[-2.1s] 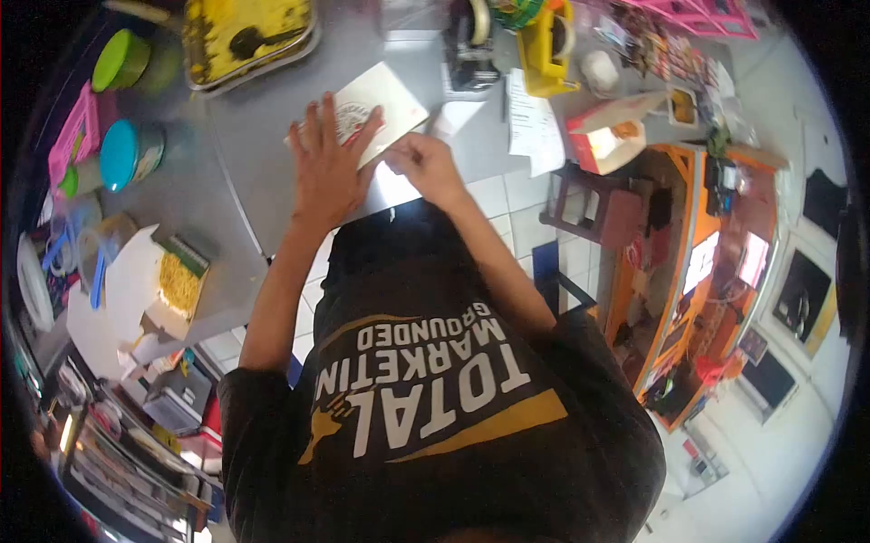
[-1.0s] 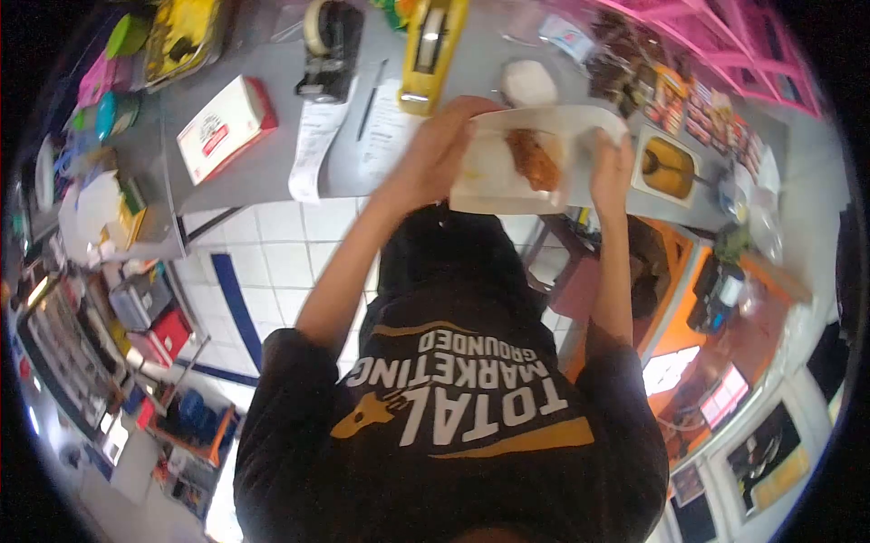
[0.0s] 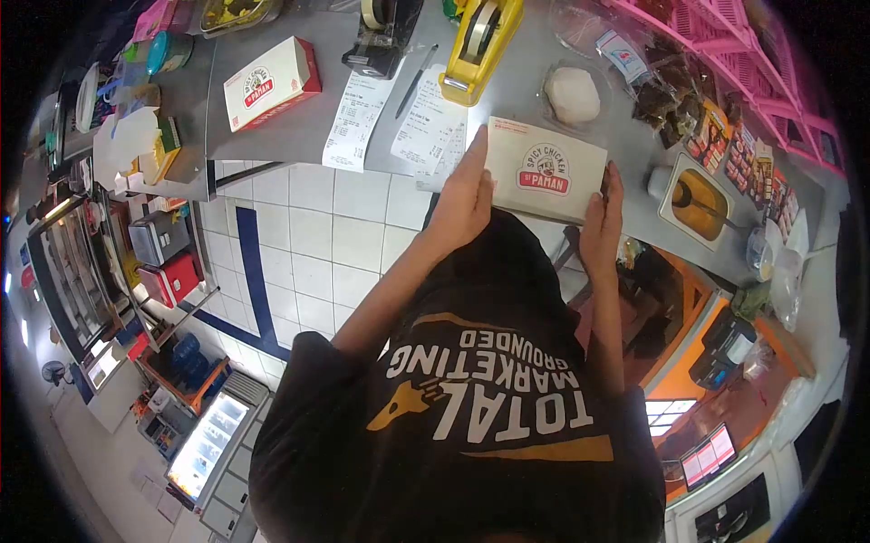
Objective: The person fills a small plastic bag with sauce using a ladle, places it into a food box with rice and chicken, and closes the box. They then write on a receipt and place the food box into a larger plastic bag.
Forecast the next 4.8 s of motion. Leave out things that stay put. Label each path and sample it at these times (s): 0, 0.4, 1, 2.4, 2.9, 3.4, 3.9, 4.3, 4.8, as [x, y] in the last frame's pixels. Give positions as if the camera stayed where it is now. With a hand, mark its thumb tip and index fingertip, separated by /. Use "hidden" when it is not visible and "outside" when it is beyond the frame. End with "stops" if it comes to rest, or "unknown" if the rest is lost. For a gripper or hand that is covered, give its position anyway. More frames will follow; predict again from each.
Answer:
left hand: [487, 173]/[486, 128] [493, 150]/[495, 140] [491, 163]/[489, 131] [510, 203]/[547, 143] [524, 200]/[560, 157] [524, 195]/[556, 152] [528, 203]/[556, 155] stops
right hand: [598, 192]/[611, 164] [627, 175]/[609, 168] [600, 212]/[599, 180] [587, 222]/[593, 198] [575, 225]/[607, 179] [590, 214]/[607, 178] [610, 192]/[616, 167] [624, 204]/[618, 163] [625, 202]/[617, 165]

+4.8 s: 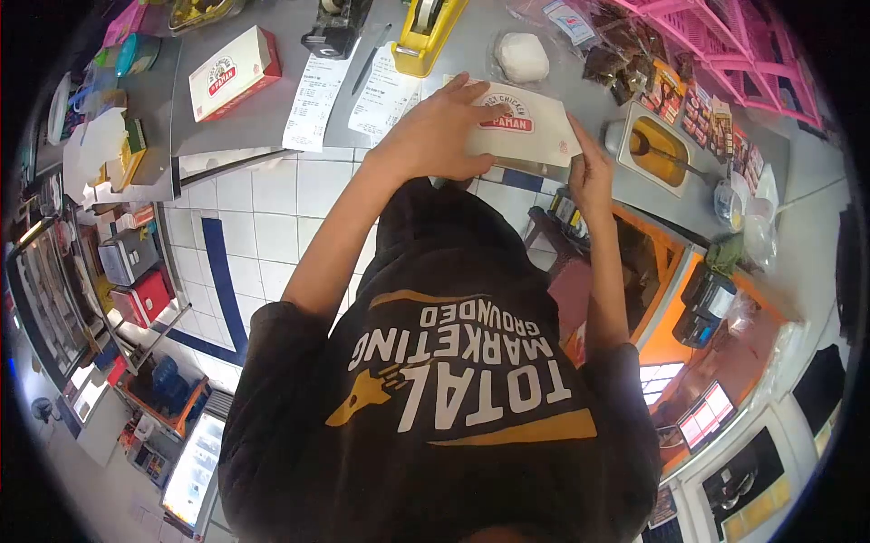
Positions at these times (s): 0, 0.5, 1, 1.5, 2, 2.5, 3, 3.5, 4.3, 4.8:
left hand: [485, 156]/[507, 109] [480, 159]/[508, 113] [480, 159]/[507, 116] [464, 154]/[505, 112] [473, 155]/[511, 116] [466, 151]/[507, 133] [480, 161]/[519, 140] [485, 158]/[518, 147] [490, 149]/[519, 133] [482, 157]/[517, 123]
right hand: [582, 152]/[569, 115] [566, 156]/[568, 123] [572, 155]/[559, 132] [540, 166]/[553, 144] [506, 168]/[557, 153] [540, 177]/[559, 161] [537, 195]/[547, 159] [417, 43]/[421, 48] [418, 83]/[418, 85] [494, 162]/[490, 165]

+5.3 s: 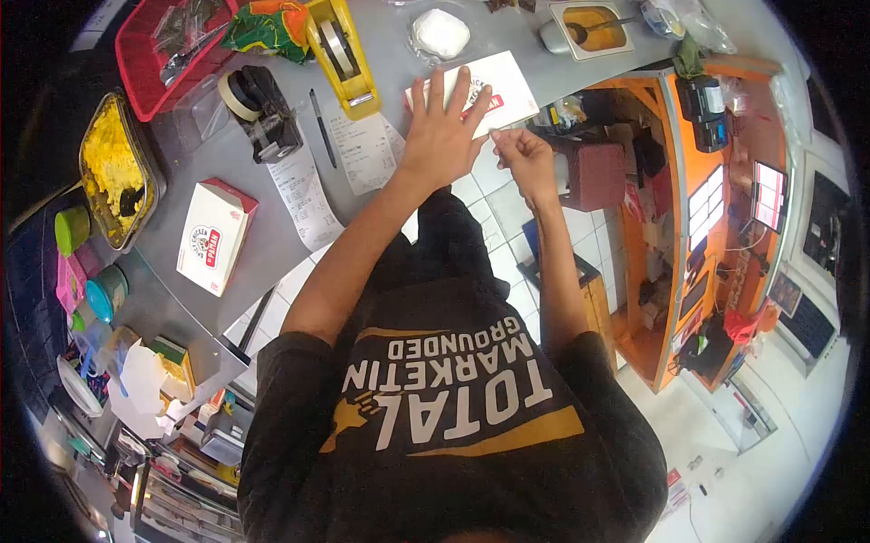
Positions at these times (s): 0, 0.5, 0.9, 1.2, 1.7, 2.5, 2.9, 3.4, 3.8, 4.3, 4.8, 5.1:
black pen: [324, 129] [324, 129] [314, 125] [351, 152] [342, 175] [344, 179] [344, 181] [350, 194] [350, 196] [349, 199] stops
left hand: [483, 137]/[490, 90] [483, 137]/[489, 86] [353, 253]/[341, 218] [331, 261]/[321, 229] [331, 265]/[322, 237] unknown
right hand: [494, 138]/[490, 140] [512, 132]/[519, 136] [320, 149]/[334, 140] [322, 175]/[325, 165] [315, 186]/[320, 178] [319, 189]/[321, 183] [318, 191]/[324, 185] [325, 203]/[327, 197] [327, 204]/[331, 198] [326, 207]/[330, 202] stops

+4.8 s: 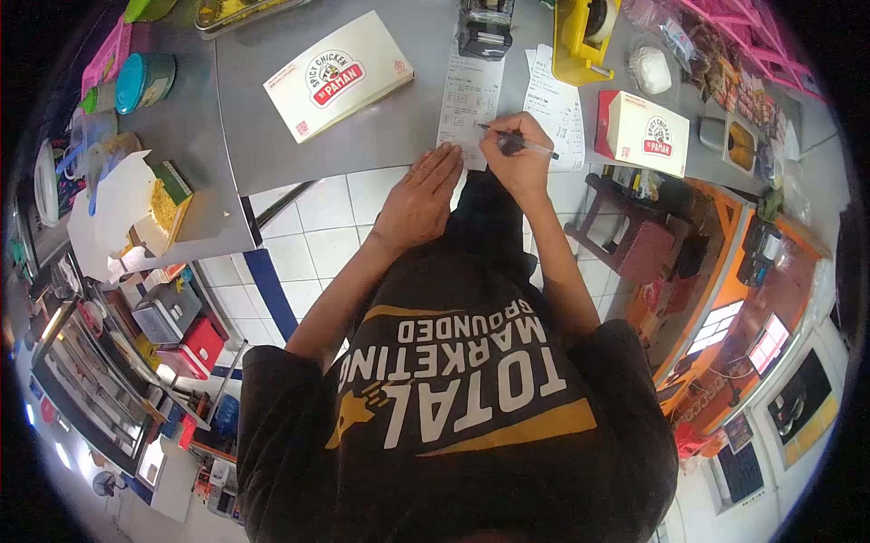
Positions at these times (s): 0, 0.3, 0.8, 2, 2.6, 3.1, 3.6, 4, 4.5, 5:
black pen: [518, 140] [517, 143] [508, 154] hidden hidden [501, 97] stops
large clear plastic bag: hidden hidden hidden [791, 152] [783, 155] [823, 206] [757, 324] [725, 349] [707, 295] [683, 310]
left hand: [444, 197]/[459, 162] [444, 197]/[458, 162] [443, 196]/[457, 164] [487, 240]/[462, 238] [554, 254]/[541, 241] [596, 191]/[588, 167] [669, 283]/[662, 205] [585, 394]/[686, 353] [655, 348]/[661, 335] [644, 309]/[650, 282]
right hand: [487, 134]/[497, 130] [487, 135]/[495, 131] [479, 149]/[487, 146] [794, 154]/[793, 154] [780, 152]/[780, 153] unknown

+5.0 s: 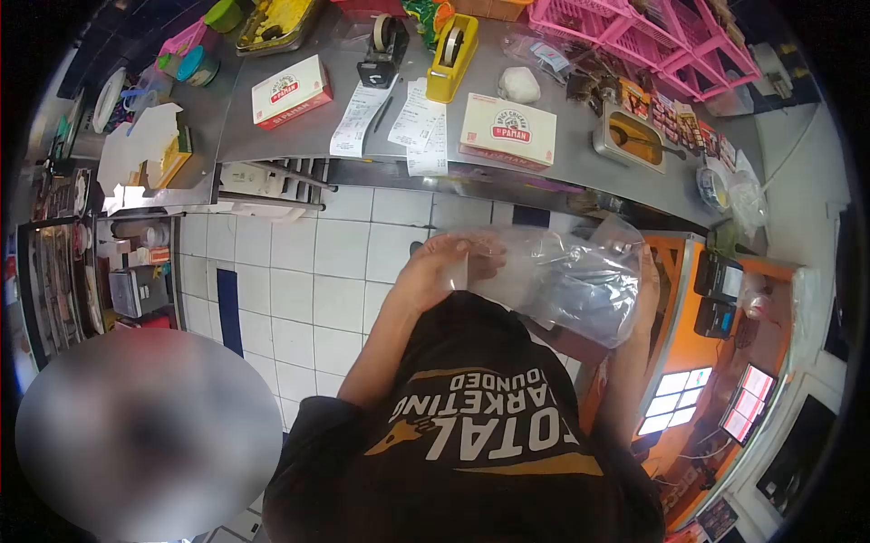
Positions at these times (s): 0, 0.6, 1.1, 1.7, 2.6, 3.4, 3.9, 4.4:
white and red food box: [508, 132] [508, 132] [508, 132] [508, 132] [511, 150] [242, 197] [237, 164] [299, 137]
large clear plastic bag: [555, 282] [467, 274] [475, 248] [547, 287] [532, 257] [242, 202] [203, 204] [255, 139]
left hand: [463, 243]/[489, 237] [504, 290]/[499, 294] [455, 264]/[451, 264] [499, 255]/[499, 250] [503, 176]/[556, 135] [221, 183]/[231, 180] [252, 165]/[219, 140] [307, 149]/[319, 106]
right hand: [647, 245]/[630, 242] [497, 283]/[499, 279] [484, 266]/[489, 269] [571, 287]/[586, 281] [574, 241]/[578, 256] [274, 272]/[282, 265] [185, 212]/[191, 188] [258, 101]/[259, 88]

